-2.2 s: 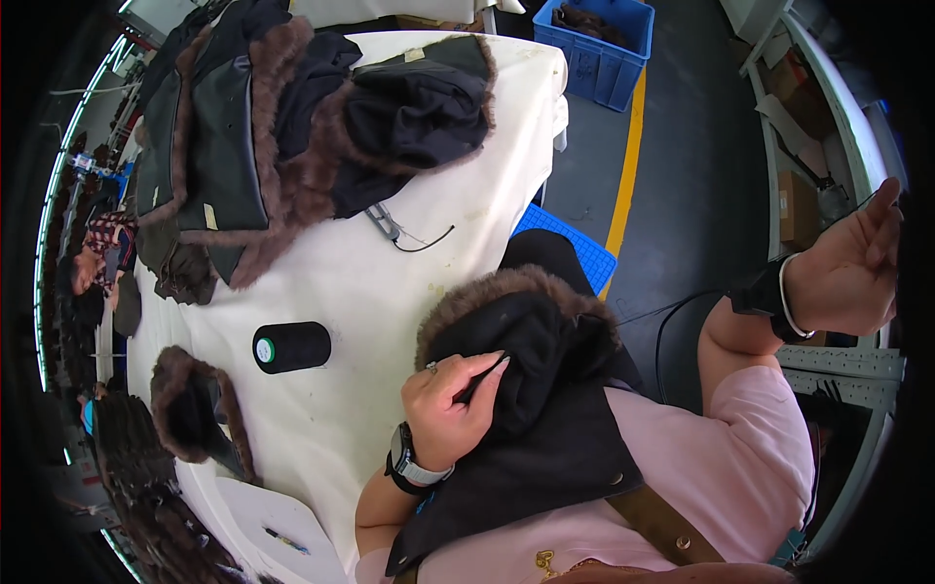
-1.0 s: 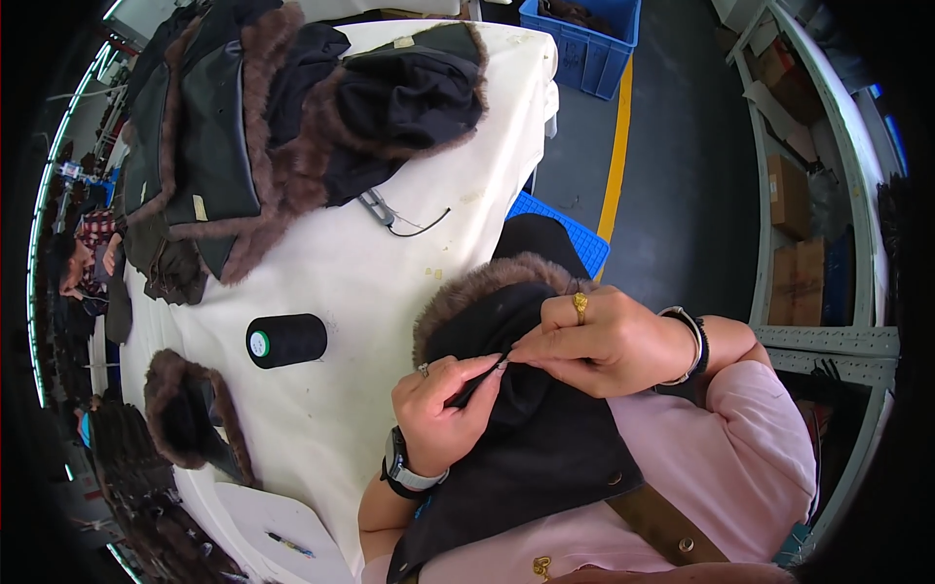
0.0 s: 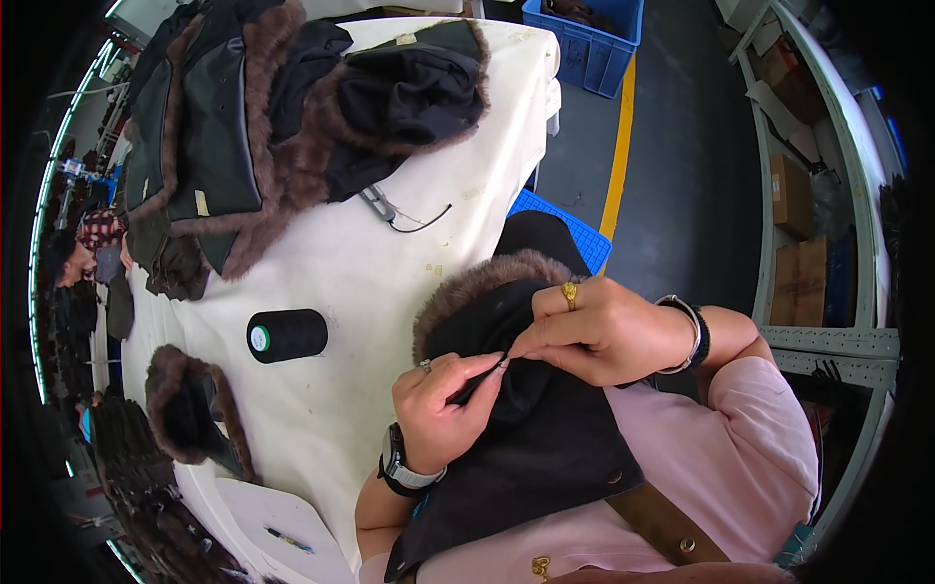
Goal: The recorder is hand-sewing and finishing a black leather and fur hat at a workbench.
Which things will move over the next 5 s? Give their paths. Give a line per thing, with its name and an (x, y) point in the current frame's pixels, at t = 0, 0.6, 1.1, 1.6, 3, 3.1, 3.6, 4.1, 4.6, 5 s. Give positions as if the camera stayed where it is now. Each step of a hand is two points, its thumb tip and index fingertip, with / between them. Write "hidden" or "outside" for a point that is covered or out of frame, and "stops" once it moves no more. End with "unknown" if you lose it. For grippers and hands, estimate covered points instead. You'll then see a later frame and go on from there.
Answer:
right hand: (534, 356)/(515, 354) (534, 356)/(515, 354) (538, 358)/(517, 356) (537, 358)/(516, 357) (533, 350)/(518, 356) (531, 350)/(518, 355) (524, 349)/(516, 352) (519, 352)/(525, 336) (522, 348)/(526, 336) (522, 365)/(513, 358)

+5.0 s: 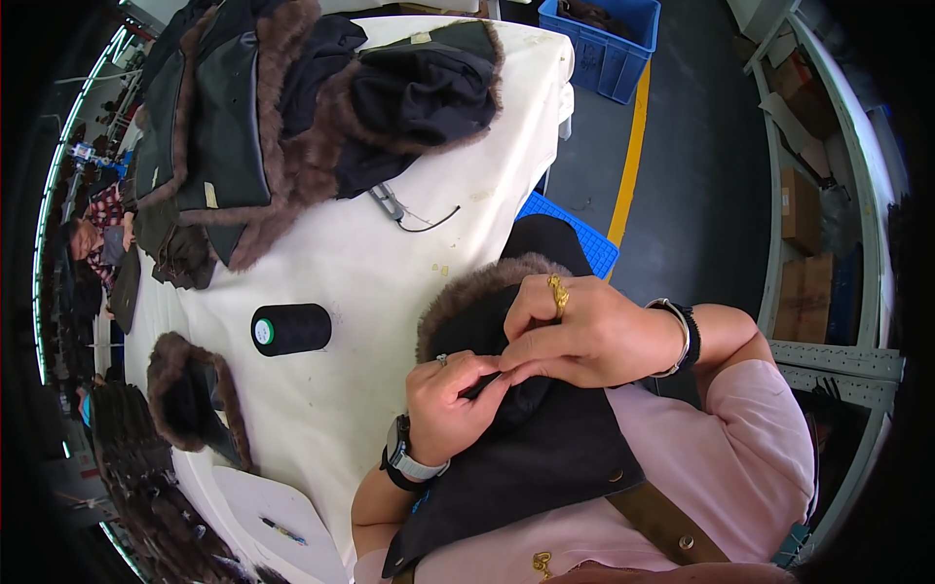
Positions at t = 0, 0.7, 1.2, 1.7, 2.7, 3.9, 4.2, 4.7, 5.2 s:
sewing needle with black thread: (501, 371) (557, 318) (621, 250) (644, 123) (505, 348) (509, 356) stops
right hand: (523, 370)/(513, 362) (521, 382)/(511, 369) (690, 126)/(663, 145) (661, 97)/(647, 96) (539, 346)/(522, 346) (536, 344)/(518, 346) (530, 342)/(518, 347) (523, 347)/(522, 338) (525, 353)/(520, 343)

